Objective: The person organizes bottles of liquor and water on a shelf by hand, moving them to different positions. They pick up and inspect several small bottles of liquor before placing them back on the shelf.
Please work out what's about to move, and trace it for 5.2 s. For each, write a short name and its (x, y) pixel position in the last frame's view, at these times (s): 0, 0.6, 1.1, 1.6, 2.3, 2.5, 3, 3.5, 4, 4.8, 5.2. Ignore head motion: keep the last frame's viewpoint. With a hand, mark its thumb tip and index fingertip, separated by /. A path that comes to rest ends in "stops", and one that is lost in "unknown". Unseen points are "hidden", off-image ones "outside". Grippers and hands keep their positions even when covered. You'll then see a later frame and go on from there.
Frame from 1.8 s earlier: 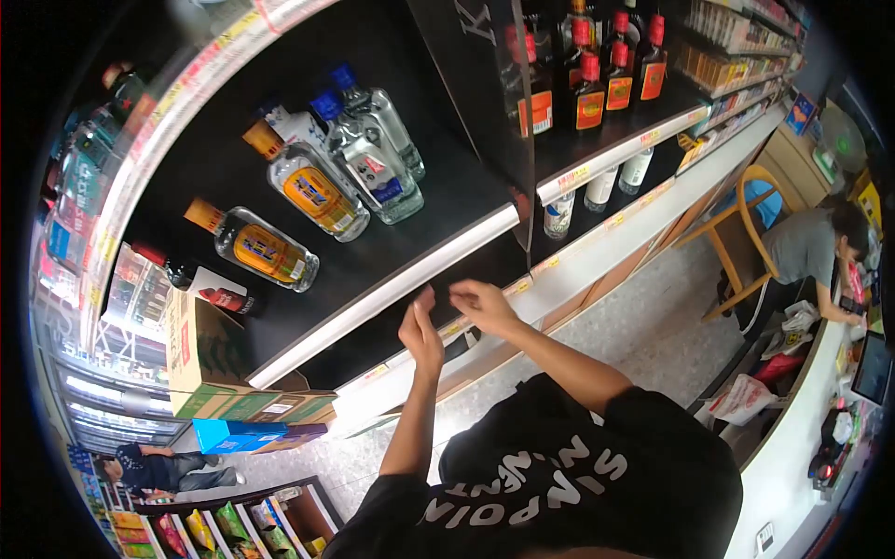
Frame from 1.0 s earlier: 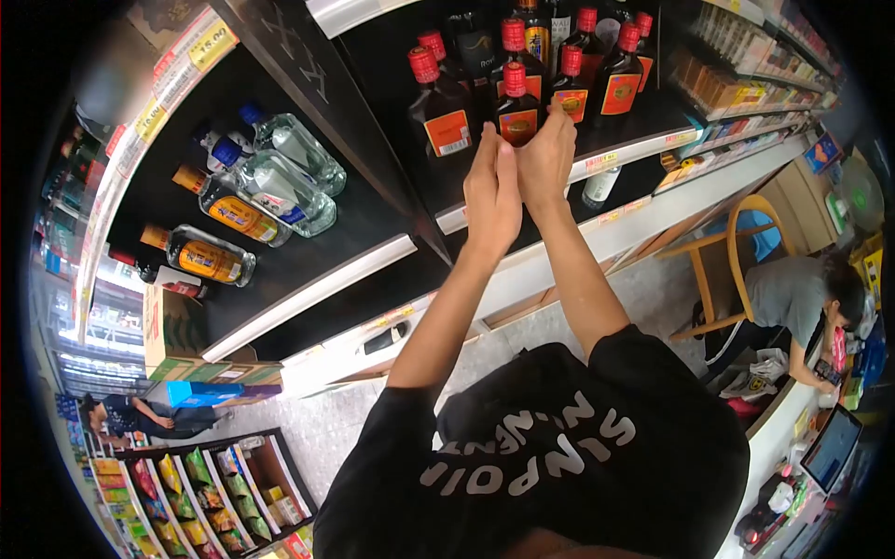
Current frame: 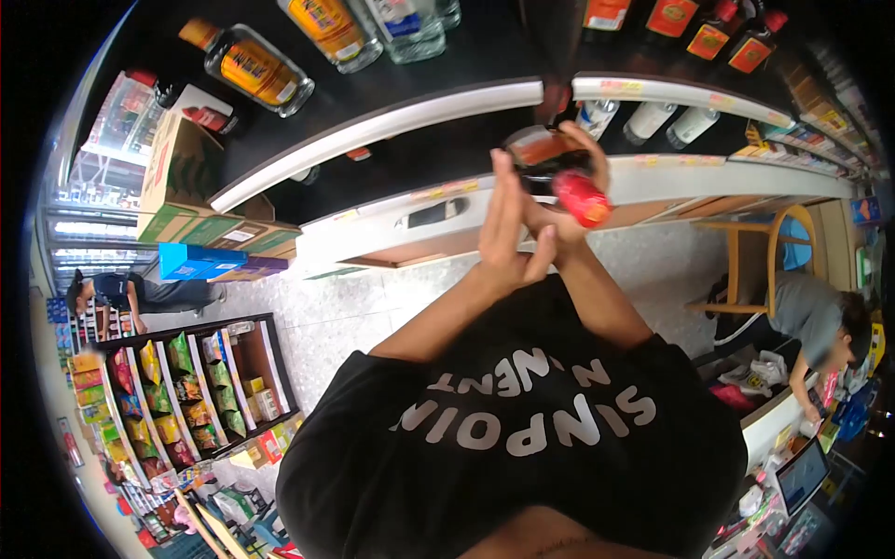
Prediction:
small red-capped dark liquor bottle: (552, 165) (390, 148) (388, 141) (385, 139) (383, 142) (383, 147) hidden hidden hidden (387, 143) (387, 143)
small red-capped dark liquor bottle: (710, 36) (710, 36) (710, 36) (710, 36) (710, 36) (710, 36) (710, 36) (710, 36) (713, 38) (646, 141) (390, 185)
left hand: (543, 222)/(503, 169) (391, 176)/(367, 157) (390, 161)/(372, 149) (384, 160)/(372, 145) (380, 159)/(372, 145) (370, 177)/(370, 163) (423, 201)/(426, 196) (671, 103)/(669, 91) (697, 60)/(682, 39) (607, 139)/(593, 97) (384, 204)/(368, 189)
right hand: (511, 182)/(570, 130) (381, 164)/(403, 142) (379, 154)/(399, 136) (387, 145)/(397, 133) (383, 148)/(393, 133) (392, 152)/(403, 125) (544, 142)/(550, 138) (720, 26)/(747, 26) (721, 24)/(733, 23) (657, 156)/(697, 134) (377, 196)/(389, 174)

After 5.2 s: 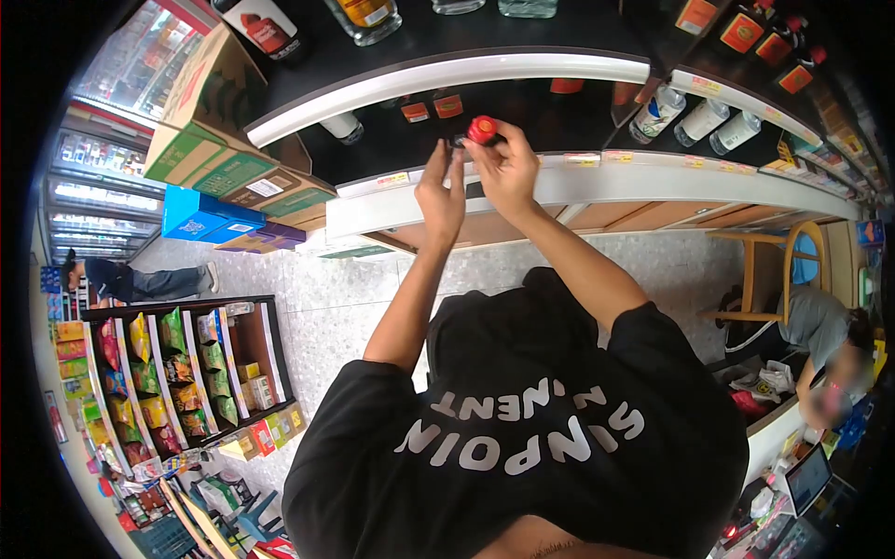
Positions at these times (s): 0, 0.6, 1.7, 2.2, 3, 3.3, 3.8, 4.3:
small red-capped dark liquor bottle: (468, 141) (407, 130) (409, 127) (419, 120) stops
flat red-capped liquor bottle with orange label: (744, 27) (744, 27) (744, 27) (744, 27) (744, 27) (744, 27) (733, 22) (764, 39)
left hand: (461, 160)/(442, 143) (413, 150)/(397, 132) (417, 137)/(410, 128) (418, 180)/(427, 181) (748, 132)/(746, 142) (759, 74)/(751, 63) (748, 62)/(728, 38) (765, 67)/(744, 31)
right hand: (467, 144)/(484, 123) (396, 121)/(411, 107) (399, 115)/(413, 100) (438, 153)/(445, 131) (778, 91)/(775, 86) (769, 51)/(785, 45) (745, 36)/(749, 30) (769, 53)/(772, 46)

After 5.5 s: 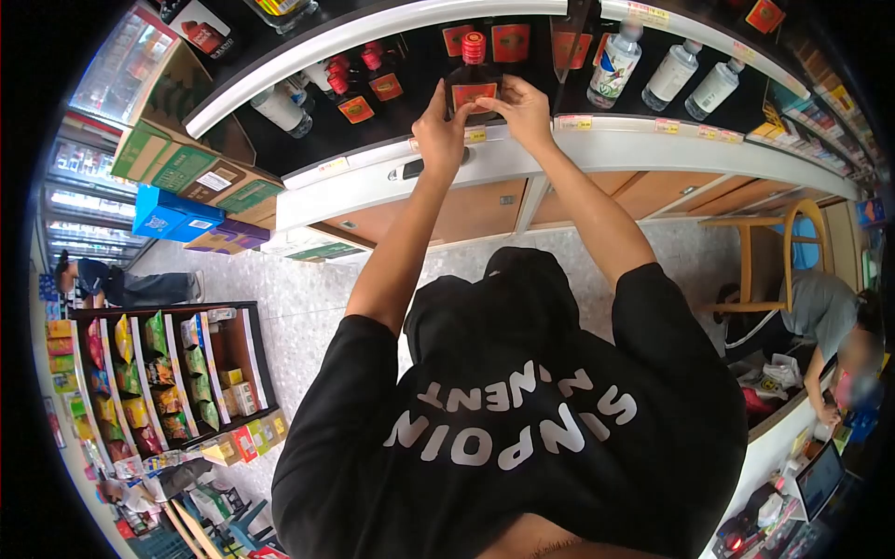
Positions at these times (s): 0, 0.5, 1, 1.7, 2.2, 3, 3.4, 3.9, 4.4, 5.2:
flat red-capped liquor bottle with orange label: (474, 87) (456, 67) (455, 55) (459, 49) (464, 54) hidden hidden hidden (468, 39) (468, 39)
flat red-capped liquor bottle with barcode label: outside outside outside outside outside outside outside outside (529, 59) (460, 68)
left hand: (468, 105)/(443, 82) (457, 83)/(435, 73) (458, 67)/(430, 56) (462, 59)/(438, 48) (463, 60)/(439, 50) outside outside unknown
right hand: (480, 102)/(488, 80) (463, 77)/(472, 62) (462, 63)/(479, 60) (467, 53)/(481, 54) (473, 55)/(478, 54) outside outside outside (536, 84)/(550, 40) (468, 82)/(476, 68)

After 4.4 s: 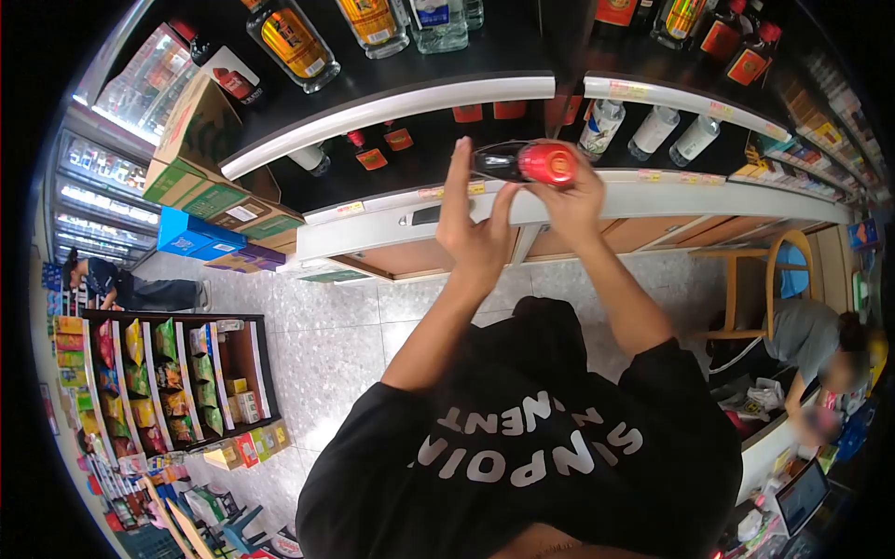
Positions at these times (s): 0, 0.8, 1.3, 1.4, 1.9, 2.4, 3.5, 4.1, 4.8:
flat red-capped liquor bottle with barcode label: (515, 162) (464, 128) (466, 118) (466, 117) (468, 113) (465, 120) stops
flat red-capped liquor bottle with orange label: (615, 8) (615, 8) (615, 8) (615, 8) (615, 8) (615, 8) outside (702, 91) (473, 150)
left hand: (514, 180)/(464, 147) (468, 136)/(442, 125) (473, 124)/(446, 118) (473, 122)/(445, 117) (475, 119)/(447, 112) (461, 158)/(461, 157) outside (709, 96)/(682, 24) (474, 155)/(444, 140)
right hand: (520, 180)/(532, 143) (471, 142)/(478, 128) (474, 130)/(487, 116) (476, 128)/(490, 113) (478, 125)/(491, 111) (480, 161)/(487, 147) (621, 13)/(633, 5) (673, 90)/(682, 57) (476, 163)/(485, 146)

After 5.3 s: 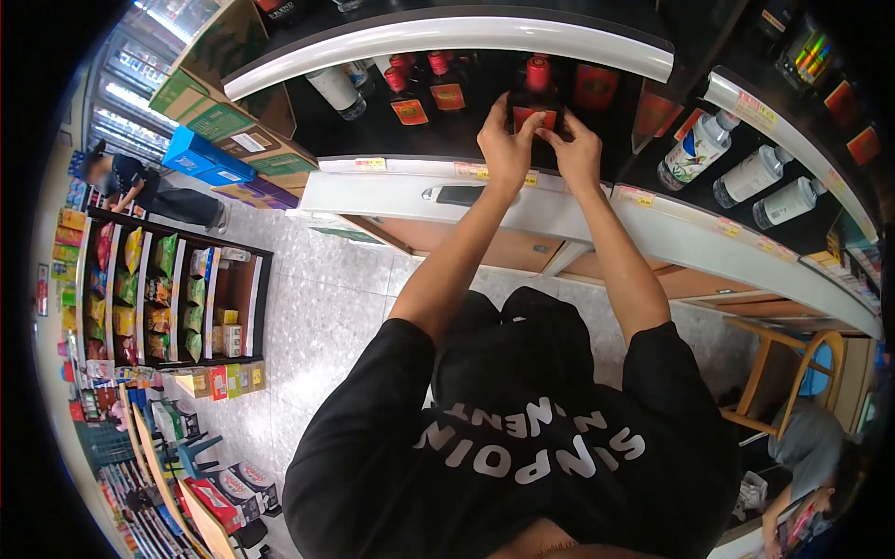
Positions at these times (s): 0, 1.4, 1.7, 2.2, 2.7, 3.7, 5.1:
flat red-capped liquor bottle with orange label: hidden hidden hidden hidden (860, 144) (678, 207) (536, 126)
left hand: (541, 115)/(510, 95) (541, 206)/(542, 227) (731, 193)/(723, 215) unknown
right hand: (538, 131)/(553, 107) (631, 207)/(636, 189) (831, 163)/(835, 156) unknown

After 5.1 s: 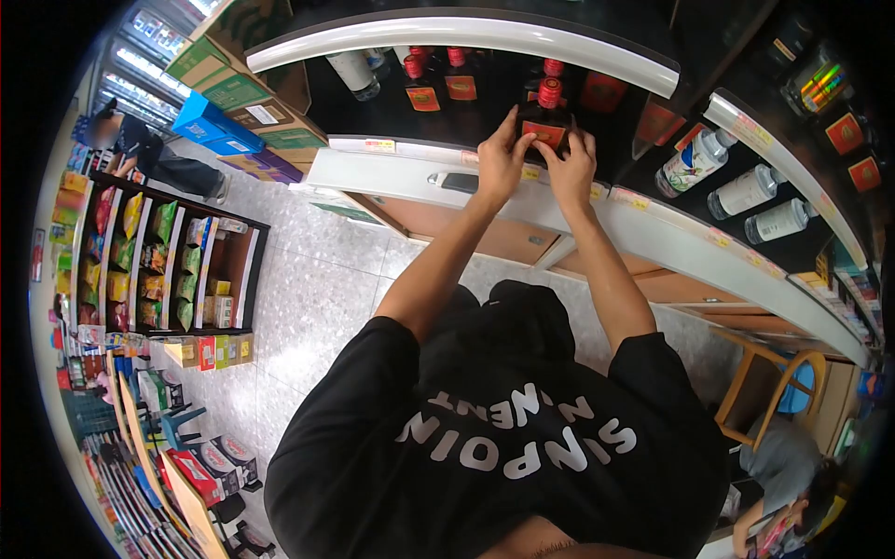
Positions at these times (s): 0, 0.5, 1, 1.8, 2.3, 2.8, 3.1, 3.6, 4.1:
flat red-capped liquor bottle with orange label: (866, 172) (866, 172) (866, 172) (866, 172) (863, 168) (879, 202) hidden (481, 145) (486, 110)
left hand: (531, 137)/(515, 108) (532, 130)/(517, 102) (526, 129)/(506, 101) (730, 235)/(709, 253) (867, 196)/(862, 194) (865, 212)/(862, 188) unknown
right hand: (536, 143)/(570, 117) (538, 136)/(574, 108) (545, 137)/(582, 113) (850, 216)/(845, 216) (864, 177)/(870, 176) (872, 202)/(879, 207) (875, 257)/(885, 262) (482, 164)/(507, 136) (483, 127)/(504, 106)

